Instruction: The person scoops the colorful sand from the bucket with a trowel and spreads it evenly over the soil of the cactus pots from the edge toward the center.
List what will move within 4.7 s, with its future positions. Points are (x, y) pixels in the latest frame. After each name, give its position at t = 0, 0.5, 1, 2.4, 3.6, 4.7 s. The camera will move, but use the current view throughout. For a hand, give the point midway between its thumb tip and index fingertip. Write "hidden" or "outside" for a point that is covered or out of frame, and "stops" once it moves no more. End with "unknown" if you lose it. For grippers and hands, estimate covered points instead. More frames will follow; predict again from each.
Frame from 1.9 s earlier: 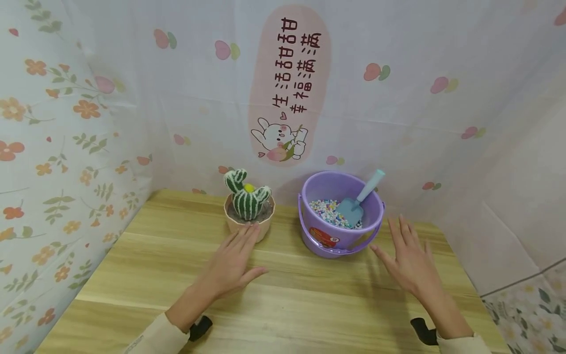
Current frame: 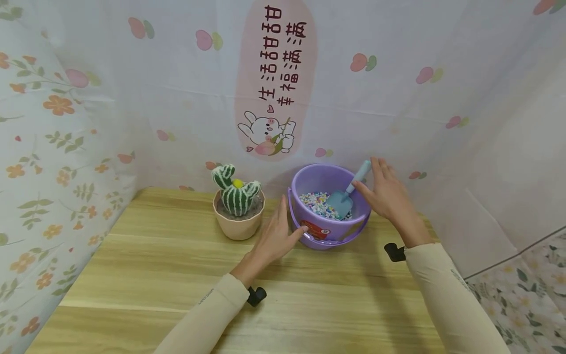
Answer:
light blue plastic trowel: (348, 193) (348, 193) (347, 193) (345, 193) (351, 207) (353, 209)
purple bucket of colorful sand: (330, 206) (330, 206) (330, 206) (329, 205) (334, 219) (338, 221)
left hand: (297, 209) (300, 208) (298, 210) (295, 210) (299, 227) (301, 231)
right hand: (369, 168) (368, 160) (370, 161) (367, 164) (370, 178) (373, 180)

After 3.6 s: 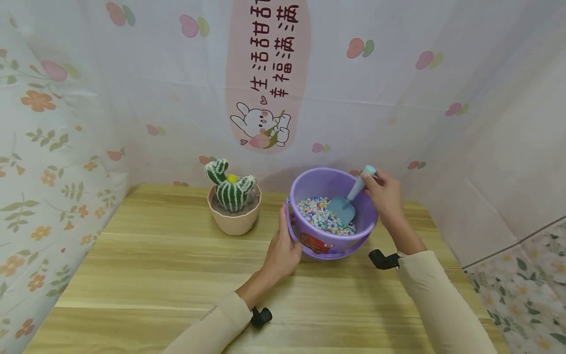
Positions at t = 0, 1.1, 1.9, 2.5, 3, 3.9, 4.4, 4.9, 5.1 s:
left hand: (295, 222) (298, 226) (290, 226) (303, 216) (311, 207) stops
right hand: (368, 170) (371, 173) (370, 174) (367, 174) (366, 173) (364, 176) (357, 176) (349, 179) (349, 178)

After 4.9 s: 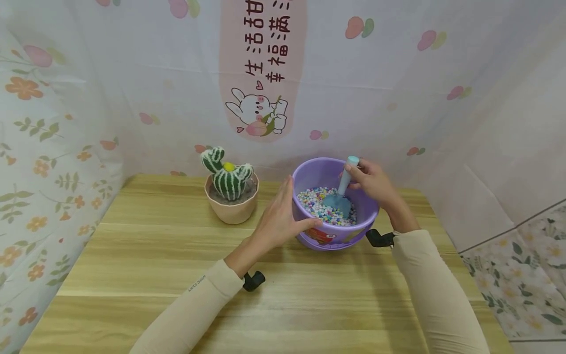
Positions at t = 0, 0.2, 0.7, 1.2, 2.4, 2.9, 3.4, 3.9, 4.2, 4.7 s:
light blue plastic trowel: (341, 194) (341, 194) (342, 194) (343, 194) (342, 193) (343, 185) (346, 178) (350, 176) (357, 172) (362, 174)
right hand: (348, 168) (348, 167) (351, 164) (352, 162) (356, 160) (367, 157) (376, 155) (382, 153) (392, 150) (399, 152)

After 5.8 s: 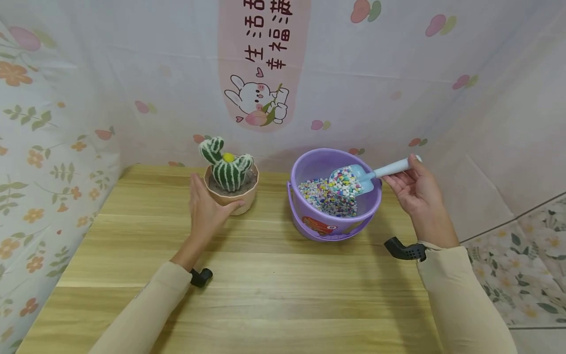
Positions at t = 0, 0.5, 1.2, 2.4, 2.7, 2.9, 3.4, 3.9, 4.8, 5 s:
light blue plastic trowel: (371, 175) (370, 177) (367, 176) (339, 183) (326, 182) (322, 183) (316, 184) (313, 184) stops
cactus in a beige pot: (231, 182) (232, 180) (232, 187) (242, 219) (245, 225) (246, 227) stops
left hand: (221, 186) (227, 182) (226, 190) (232, 222) (233, 228) (234, 231) (234, 232) (236, 229) stops
right hand: (413, 156) (412, 157) (408, 158) (379, 161) (366, 159) (361, 158) (354, 158) (350, 156) stops

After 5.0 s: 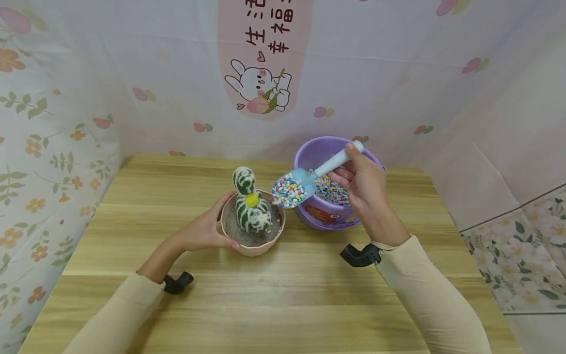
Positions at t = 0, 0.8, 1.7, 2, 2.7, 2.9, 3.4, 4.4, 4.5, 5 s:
right hand: (351, 143) (353, 141) (349, 143) (344, 144) (340, 142) (341, 143) (342, 143) (341, 138) stops

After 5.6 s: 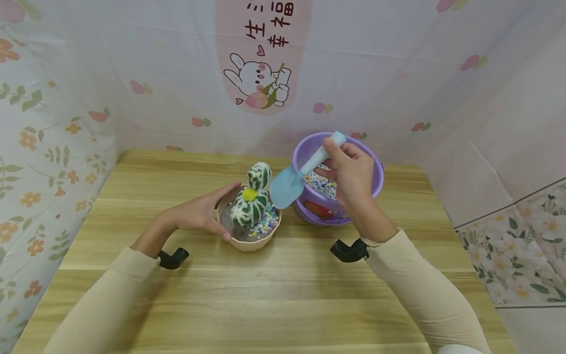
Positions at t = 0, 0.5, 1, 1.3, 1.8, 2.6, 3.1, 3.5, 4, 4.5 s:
light blue plastic trowel: (301, 174) (297, 181) (294, 190) (303, 182) (314, 170) (341, 160) (353, 153) (365, 149) (372, 152) (371, 153)
left hand: (238, 208) (239, 208) (239, 207) (238, 205) (232, 203) (242, 199) (308, 229) (322, 223) (330, 210) (324, 196)
right hand: (329, 144) (322, 151) (317, 158) (331, 151) (347, 139) (384, 132) (400, 126) (413, 125) (418, 126) (412, 130)

